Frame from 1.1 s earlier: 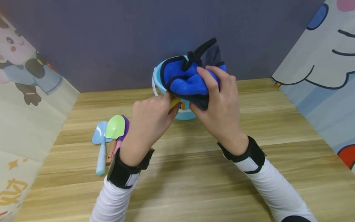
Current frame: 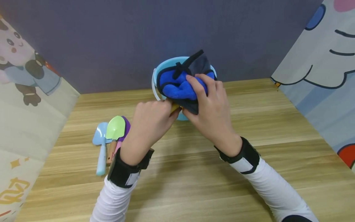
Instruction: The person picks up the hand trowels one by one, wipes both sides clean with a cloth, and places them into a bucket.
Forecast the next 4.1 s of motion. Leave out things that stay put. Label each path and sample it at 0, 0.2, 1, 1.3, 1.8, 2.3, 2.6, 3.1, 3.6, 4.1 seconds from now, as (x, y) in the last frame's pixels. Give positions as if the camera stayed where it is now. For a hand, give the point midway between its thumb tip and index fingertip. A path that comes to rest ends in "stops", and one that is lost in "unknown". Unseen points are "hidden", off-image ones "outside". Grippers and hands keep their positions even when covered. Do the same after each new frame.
blue and grey cloth: (185, 83) (185, 84) (182, 85) (182, 85) (182, 86) (181, 88) stops
right hand: (187, 90) (188, 90) (184, 93) (184, 94) (183, 94) (181, 97) stops

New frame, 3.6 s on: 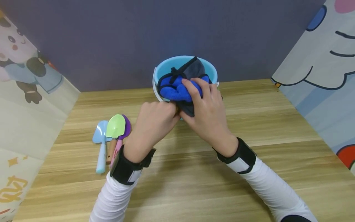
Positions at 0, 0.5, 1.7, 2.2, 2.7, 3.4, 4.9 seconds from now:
blue and grey cloth: (181, 86) (181, 87) (183, 85) (188, 81) (191, 79) (195, 77) (210, 67)
green trowel with yellow handle: hidden hidden (179, 109) (182, 105) (182, 104) (182, 103) (179, 98)
left hand: (174, 113) (173, 114) (176, 114) (180, 109) (179, 109) (178, 109) (177, 106)
right hand: (182, 94) (182, 95) (185, 93) (192, 88) (195, 85) (200, 81) (219, 70)

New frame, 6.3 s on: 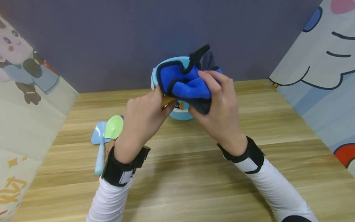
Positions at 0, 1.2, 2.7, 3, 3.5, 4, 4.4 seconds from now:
blue and grey cloth: (190, 80) (202, 73) (208, 69) (209, 70) (208, 70) (212, 66) (218, 63)
green trowel with yellow handle: (169, 100) (179, 95) (178, 97) (179, 97) (179, 96) (181, 97) (175, 91)
left hand: (171, 98) (176, 96) (176, 97) (176, 98) (176, 97) (179, 102) (167, 98)
right hand: (198, 87) (212, 77) (216, 72) (217, 72) (216, 72) (220, 68) (226, 67)

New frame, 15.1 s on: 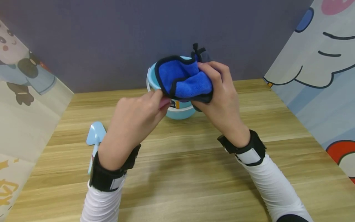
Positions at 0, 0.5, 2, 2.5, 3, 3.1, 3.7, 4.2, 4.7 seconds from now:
blue and grey cloth: (185, 78) (186, 78) (181, 80) (181, 79) (181, 79) (182, 79) (179, 82) stops
right hand: (197, 79) (197, 80) (191, 82) (191, 82) (192, 82) (191, 82) (188, 86) stops

